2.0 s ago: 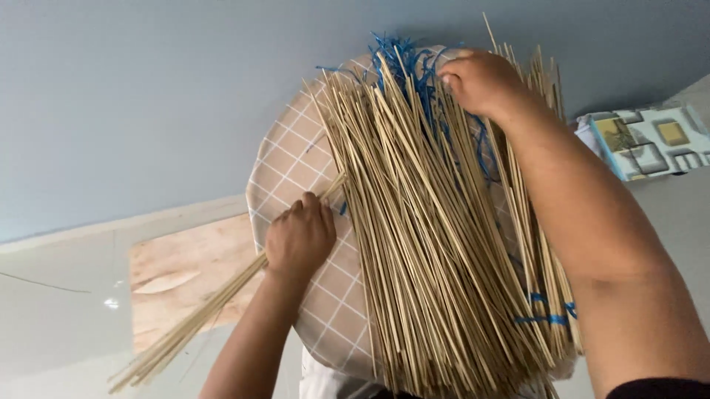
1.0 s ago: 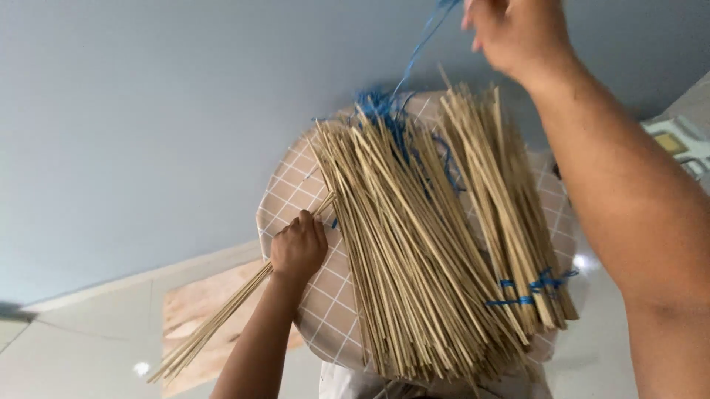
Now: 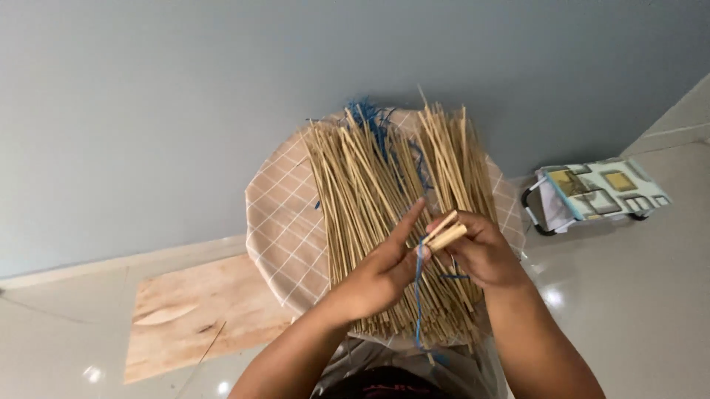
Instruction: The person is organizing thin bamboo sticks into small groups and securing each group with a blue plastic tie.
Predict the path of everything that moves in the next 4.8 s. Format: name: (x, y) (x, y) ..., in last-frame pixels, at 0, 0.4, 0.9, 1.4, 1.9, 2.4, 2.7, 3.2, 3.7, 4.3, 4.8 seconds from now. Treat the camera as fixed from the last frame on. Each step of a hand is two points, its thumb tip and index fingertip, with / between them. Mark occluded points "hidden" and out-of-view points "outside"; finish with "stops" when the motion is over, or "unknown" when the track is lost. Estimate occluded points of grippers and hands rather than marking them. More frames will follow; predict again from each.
small bundle of bamboo sticks: (416, 253) (402, 238) (357, 225) (317, 297) (354, 325) (378, 336) (301, 303) (317, 237) (363, 194) (357, 213) (358, 227)
blue plastic tie: (418, 283) (373, 262) (384, 246) (422, 273) (414, 320) (453, 362) (372, 273) (419, 310) (411, 286) (410, 271) (401, 278)
left hand: (425, 252)/(419, 200) (405, 246)/(424, 200) (354, 228)/(364, 204) (411, 274)/(412, 245) (410, 331)/(410, 318) (446, 373)/(441, 353) (385, 263)/(378, 276) (405, 304)/(410, 282) (425, 298)/(430, 295) (412, 293)/(410, 275) (393, 274)/(394, 276)
right hand: (439, 239)/(430, 229) (440, 246)/(433, 245) (461, 295)/(445, 267) (523, 246)/(518, 249) (433, 235)/(422, 245) (486, 296)/(463, 288) (404, 303)/(403, 294) (426, 315)/(421, 321) (424, 309)/(416, 308) (420, 296)/(412, 288) (418, 304)/(409, 285)

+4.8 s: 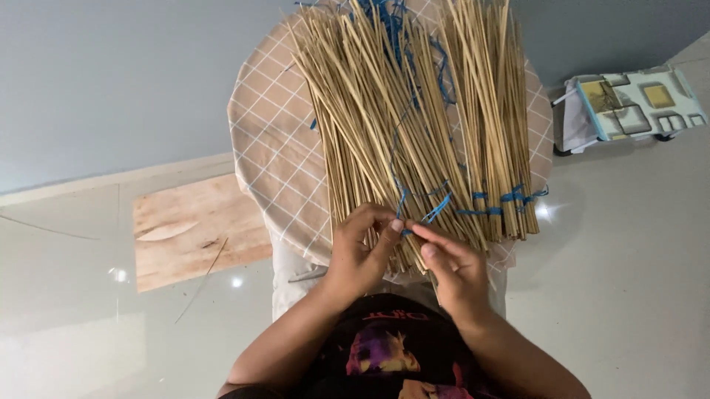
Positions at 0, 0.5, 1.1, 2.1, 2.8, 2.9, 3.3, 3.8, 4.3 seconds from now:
small bundle of bamboo sticks: (363, 166) (370, 182) (377, 178) (387, 158) (415, 146) (423, 148) (417, 158) (425, 173) (380, 140)
blue plastic tie: (410, 225) (421, 226) (422, 237) (414, 252) (423, 246) (424, 245) (425, 239) (435, 246) (423, 277)
left hand: (402, 222)/(403, 224) (419, 237)/(422, 233) (417, 242)/(413, 237) (401, 250)/(418, 236) (413, 245)/(414, 245) (410, 244)/(409, 243) (389, 234)/(389, 233) (399, 229)/(414, 234) (404, 252)/(410, 263)
right hand: (427, 252)/(417, 231) (427, 238)/(425, 228) (437, 239)/(432, 234) (427, 241)/(416, 244) (426, 244)/(411, 247) (430, 245)/(414, 244) (450, 245)/(446, 243) (459, 246)/(464, 233) (465, 292)/(463, 277)

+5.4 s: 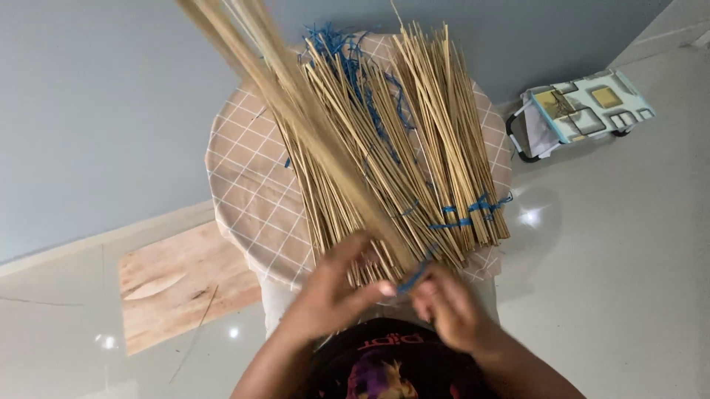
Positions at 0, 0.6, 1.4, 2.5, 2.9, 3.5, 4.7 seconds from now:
small bundle of bamboo sticks: (316, 144) (451, 150) (475, 143) stops
blue plastic tie: (413, 277) (491, 201) (498, 200) stops
small bunch of thin bamboo sticks: hidden hidden (273, 194) (444, 137) (353, 119) (346, 115) (518, 111)
left hand: (393, 287)/(386, 235) (323, 219)/(308, 226) (277, 215)/(278, 213) (389, 265)/(393, 260) (362, 234)/(372, 250) (360, 236)/(377, 248) (401, 264)/(408, 276)
right hand: (427, 286)/(407, 283) (491, 210)/(492, 214) (521, 201)/(520, 206) (397, 251)/(381, 252) (453, 218)/(443, 214) (467, 210)/(446, 214) (425, 236)/(404, 239)

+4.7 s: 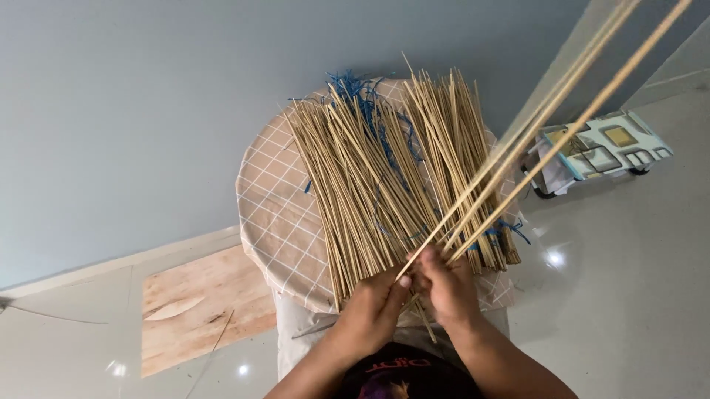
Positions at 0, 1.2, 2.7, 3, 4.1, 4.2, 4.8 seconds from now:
small bunch of thin bamboo sticks: (516, 150) (280, 189) (319, 178) (329, 166) (288, 147) (274, 146) (249, 142)
left hand: (406, 285)/(412, 297) (327, 233)/(326, 256) (341, 250)/(346, 241) (373, 251)/(370, 253) (300, 218)/(300, 245) (299, 212)/(300, 241) (330, 230)/(322, 247)
right hand: (429, 259)/(410, 262) (438, 261)/(410, 208) (371, 279)/(360, 264) (372, 283)/(367, 282) (402, 231)/(407, 225) (403, 231)/(405, 231) (409, 221)/(409, 217)

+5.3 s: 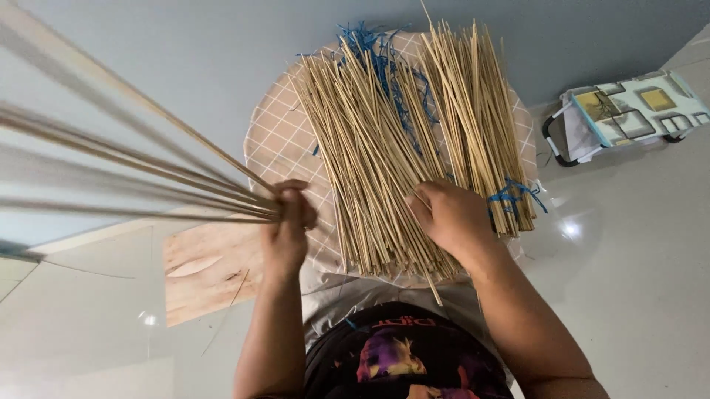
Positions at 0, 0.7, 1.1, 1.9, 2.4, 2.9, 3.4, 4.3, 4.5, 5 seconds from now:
small bunch of thin bamboo sticks: (150, 168) (253, 102) (245, 123) (232, 112) (536, 131) (514, 104) (231, 160) (223, 152) (235, 148) (154, 270)
left hand: (288, 189)/(305, 185) (308, 186)/(309, 215) (351, 209)/(345, 192) (293, 183)/(299, 210) (413, 261)/(413, 253) (400, 254)/(389, 224) (314, 195)/(332, 225) (313, 201)/(308, 218) (319, 203)/(316, 219) (275, 207)/(308, 193)
right hand: (413, 197)/(420, 194) (420, 206)/(413, 187) (395, 229)/(386, 216) (411, 233)/(406, 225) (458, 196)/(444, 202) (448, 203)/(436, 210) (398, 269)/(391, 268) (425, 194)/(427, 196) (432, 183)/(431, 185) (387, 234)/(384, 232)

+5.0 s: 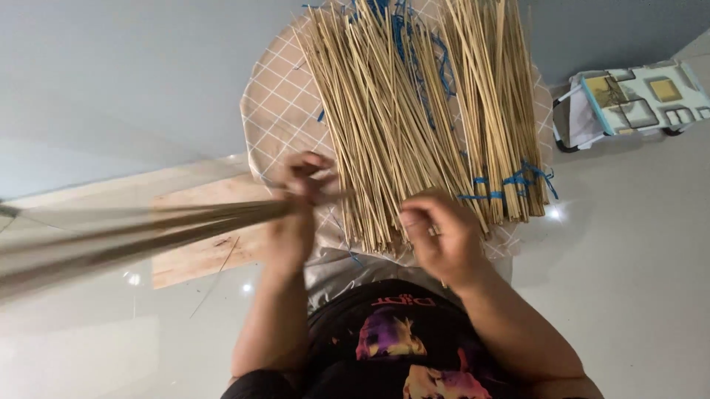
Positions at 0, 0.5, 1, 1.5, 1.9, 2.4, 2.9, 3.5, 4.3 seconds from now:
small bunch of thin bamboo sticks: (155, 231) (172, 78) (193, 73) (192, 175) (189, 140) (173, 154) (118, 175) (166, 69) (416, 92)
left hand: (289, 173)/(323, 162) (305, 137)/(302, 170) (316, 149)/(313, 176) (364, 184)/(369, 203) (307, 186)/(331, 222) (301, 193)/(304, 226) (219, 154)/(254, 175) (282, 141)/(303, 171) (381, 198)/(391, 200)
right hand: (404, 213)/(400, 210) (455, 163)/(460, 162) (457, 148)/(459, 149) (375, 210)/(375, 201) (354, 300)/(354, 253) (390, 280)/(386, 288) (487, 196)/(489, 194) (467, 155)/(478, 161) (504, 128)/(519, 74)

